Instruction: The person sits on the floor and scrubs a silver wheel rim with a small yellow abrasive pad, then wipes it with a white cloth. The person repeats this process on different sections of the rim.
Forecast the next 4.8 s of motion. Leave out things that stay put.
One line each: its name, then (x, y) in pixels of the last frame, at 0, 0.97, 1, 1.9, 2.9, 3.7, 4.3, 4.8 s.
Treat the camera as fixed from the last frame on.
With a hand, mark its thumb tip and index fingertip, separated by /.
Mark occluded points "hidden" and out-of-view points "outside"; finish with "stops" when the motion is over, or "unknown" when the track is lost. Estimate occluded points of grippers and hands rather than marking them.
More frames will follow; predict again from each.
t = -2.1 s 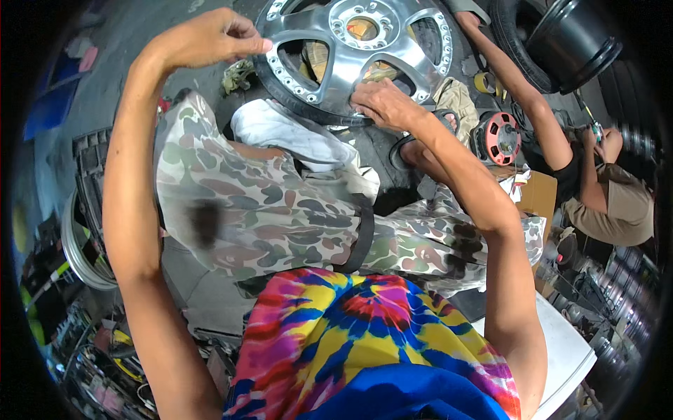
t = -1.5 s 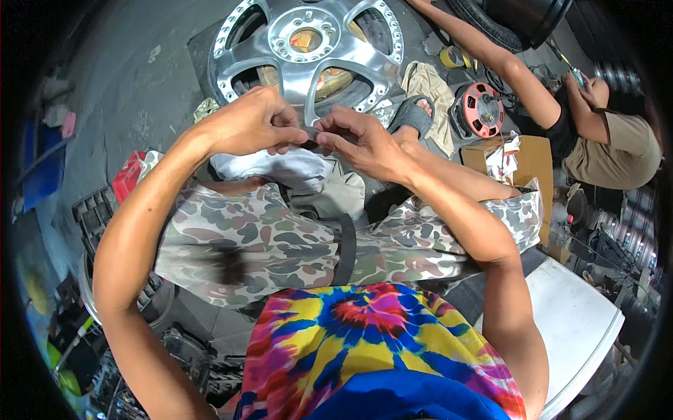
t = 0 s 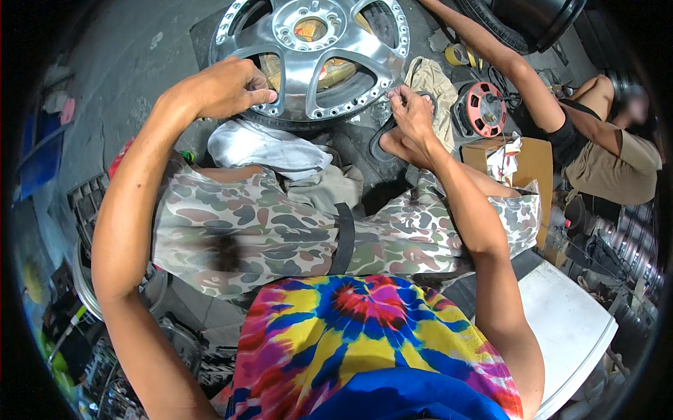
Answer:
small yellow abrasive pad: (399, 99) (364, 122) (365, 120) (395, 109) (394, 63) (305, 45) (332, 63) (346, 88)
left hand: (272, 96)/(258, 95) (224, 71)/(251, 21) (225, 70)/(253, 18) (277, 69)/(255, 47) (248, 154)/(238, 124) (276, 193)/(266, 166) (282, 194)/(275, 158) (286, 196)/(279, 158)
right hand: (391, 93)/(395, 96) (362, 111)/(360, 121) (364, 110)/(362, 119) (397, 93)/(391, 98) (386, 64)/(383, 62) (310, 49)/(312, 42) (336, 66)/(337, 58) (350, 94)/(349, 87)

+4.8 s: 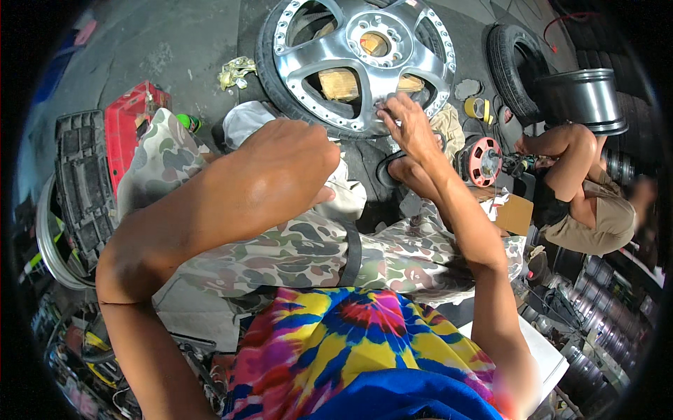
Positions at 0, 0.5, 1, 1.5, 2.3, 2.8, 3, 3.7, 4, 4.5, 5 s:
small yellow abrasive pad: (381, 107) (376, 127) (359, 136) (342, 155) (332, 117) (339, 91) (341, 90) (333, 75) (329, 68) (314, 74) (310, 75)
left hand: (320, 200)/(327, 158) (323, 192)/(328, 155) (323, 181)/(322, 143) (317, 209)/(313, 175) (293, 237)/(298, 226) (299, 249)/(295, 218) (299, 250)/(295, 219) (289, 240)/(294, 226) (301, 248)/(297, 221) (301, 248)/(300, 219) (291, 242)/(301, 219)
right hand: (382, 115)/(383, 107) (378, 131)/(382, 126) (359, 136)/(361, 136) (346, 135)/(348, 138) (337, 100)/(340, 103) (355, 76)/(353, 81) (358, 75)/(354, 78) (325, 69)/(326, 73) (328, 69)/(332, 72) (307, 75)/(312, 75) (305, 76)/(309, 76)

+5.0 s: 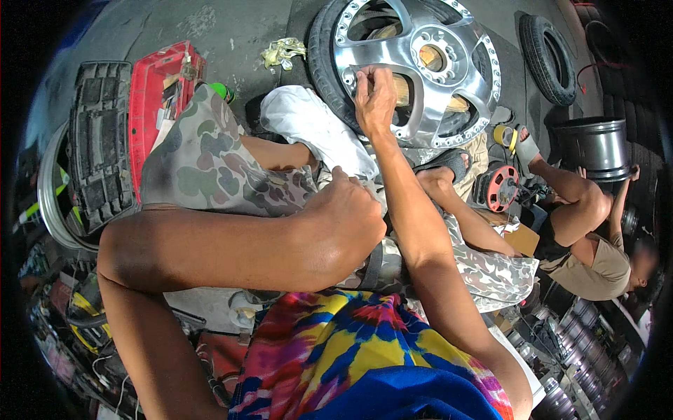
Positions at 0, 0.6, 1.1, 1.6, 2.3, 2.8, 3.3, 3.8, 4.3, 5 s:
small yellow abrasive pad: (367, 73) (364, 72) hidden hidden (358, 77) (360, 82) (360, 87) (362, 89) (354, 87) (353, 88)
right hand: (361, 74)/(365, 74) (360, 75)/(363, 72) (360, 74)/(365, 71) (357, 75)/(362, 72) (357, 82)/(360, 78) (361, 89)/(362, 84) (364, 94)/(364, 88) (368, 98)/(366, 91) (363, 94)/(359, 87) (363, 96)/(356, 88)

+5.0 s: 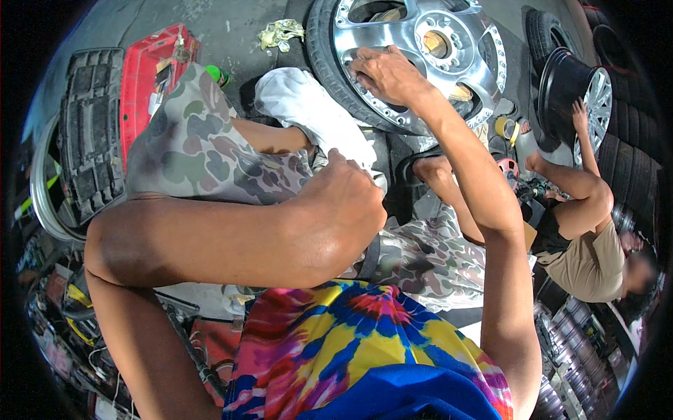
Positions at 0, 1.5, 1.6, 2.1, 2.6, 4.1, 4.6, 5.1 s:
small yellow abrasive pad: (351, 69) (377, 95) (373, 94) (384, 104) (383, 109) (431, 98) (442, 57) (428, 53)
left hand: (327, 231)/(340, 213) (328, 231)/(337, 217) (329, 232)/(337, 219) (335, 231)/(343, 214) (331, 234)/(341, 221) (429, 98)/(417, 94) (383, 100)/(383, 87) (356, 110)/(364, 100)
right hand: (361, 78)/(355, 69) (381, 98)/(378, 92) (380, 95)/(376, 89) (389, 106)/(386, 102) (396, 110)/(391, 107) (433, 100)/(429, 98) (443, 68)/(443, 57) (430, 61)/(430, 51)

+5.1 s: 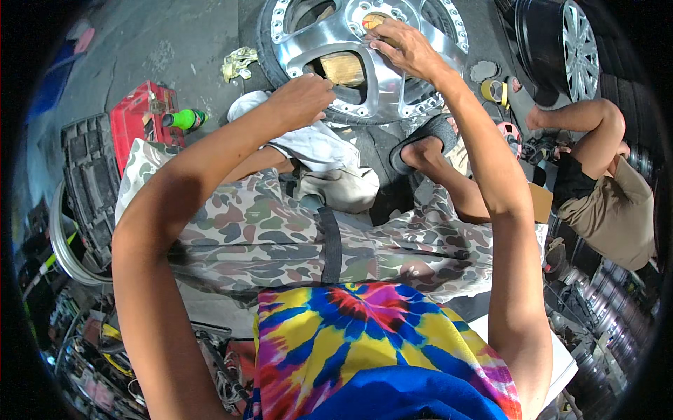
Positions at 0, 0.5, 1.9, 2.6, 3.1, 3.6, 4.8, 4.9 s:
small yellow abrasive pad: (369, 37) (372, 40) (399, 95) (416, 88) (339, 77) (340, 67) (321, 53) (316, 54)
left hand: (319, 116)/(323, 104) (314, 113)/(320, 97) (339, 116)/(326, 102) (413, 76)/(399, 76) outside/(262, 1) (232, 5)/(237, 2) (222, 9)/(223, 8) (223, 8)/(223, 7)
right hand: (373, 44)/(370, 34) (376, 47)/(374, 37) (398, 99)/(401, 94) (416, 76)/(411, 76) (337, 62)/(341, 67) (348, 52)/(349, 58) (312, 53)/(320, 55) (309, 55)/(316, 56)

